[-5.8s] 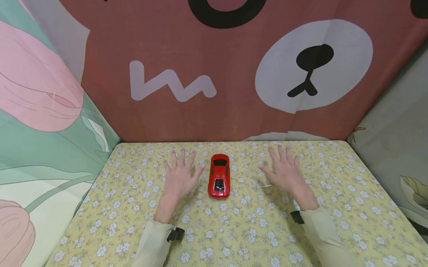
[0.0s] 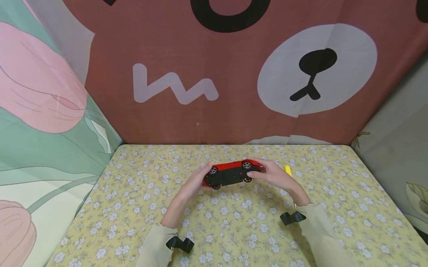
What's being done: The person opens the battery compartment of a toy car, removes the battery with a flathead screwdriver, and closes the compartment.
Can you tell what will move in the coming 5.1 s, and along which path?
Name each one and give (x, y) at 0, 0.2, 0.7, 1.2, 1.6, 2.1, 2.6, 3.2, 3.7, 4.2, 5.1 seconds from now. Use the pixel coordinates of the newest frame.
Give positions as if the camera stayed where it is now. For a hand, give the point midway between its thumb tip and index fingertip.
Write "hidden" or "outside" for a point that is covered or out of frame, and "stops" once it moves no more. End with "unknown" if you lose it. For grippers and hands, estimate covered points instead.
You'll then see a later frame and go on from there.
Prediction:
right hand: (247, 168) (248, 169) (249, 163) (248, 163) (248, 164) (249, 165) (249, 164) (254, 158) (255, 162) (243, 178) (243, 180)

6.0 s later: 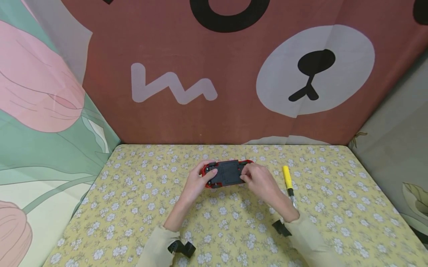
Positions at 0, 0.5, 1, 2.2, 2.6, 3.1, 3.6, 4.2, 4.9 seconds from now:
black battery cover: (229, 172) (230, 173) (231, 172) (245, 168) (257, 163) (266, 161) (270, 161) (268, 169) (266, 175)
right hand: (244, 178) (245, 179) (242, 173) (250, 161) (262, 154) (271, 150) (276, 151) (272, 160) (269, 168)

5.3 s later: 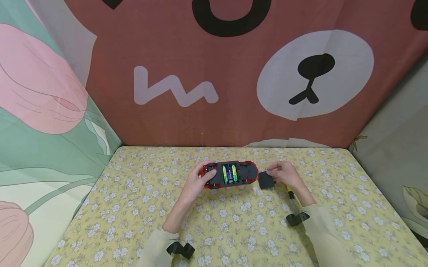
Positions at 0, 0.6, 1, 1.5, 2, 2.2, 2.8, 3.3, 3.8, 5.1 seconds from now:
yellow-handled screwdriver: (290, 189) (290, 189) (290, 189) (290, 189) (290, 189) (290, 189) (290, 186) (290, 186) (295, 175) (292, 159)
right hand: (269, 172) (271, 175) (271, 176) (278, 172) (289, 170) (292, 171) (290, 175) (290, 177) (298, 162) (298, 144)

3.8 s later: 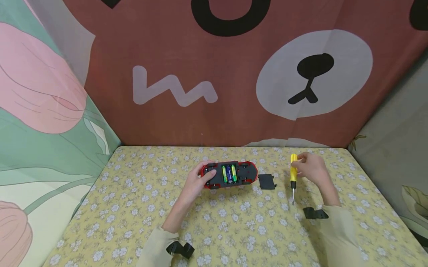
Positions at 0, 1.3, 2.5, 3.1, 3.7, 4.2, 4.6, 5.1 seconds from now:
red toy car: (229, 174) (231, 177) (232, 176) (231, 177) (233, 178) (234, 181) (235, 181) (233, 178)
yellow-handled screwdriver: (294, 175) (284, 157) (254, 156) (247, 155) (245, 155) (250, 153) (254, 152) (254, 153)
left hand: (217, 166) (220, 168) (220, 168) (220, 168) (221, 169) (223, 172) (224, 173) (221, 169)
right hand: (297, 161) (297, 144) (268, 150) (260, 147) (247, 148) (254, 145) (259, 144) (261, 144)

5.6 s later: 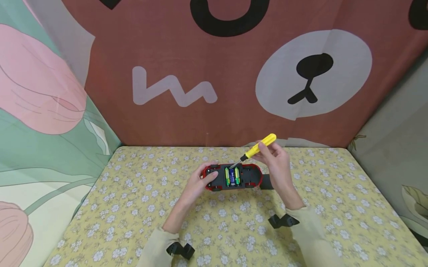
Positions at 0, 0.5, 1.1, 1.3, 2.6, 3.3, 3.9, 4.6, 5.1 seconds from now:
yellow-handled screwdriver: (253, 151) (250, 156) (244, 162) (242, 165) (239, 189) (245, 169) (256, 156) (258, 154) (260, 152)
right hand: (260, 142) (253, 147) (244, 158) (242, 163) (236, 196) (244, 171) (257, 154) (260, 150) (263, 145)

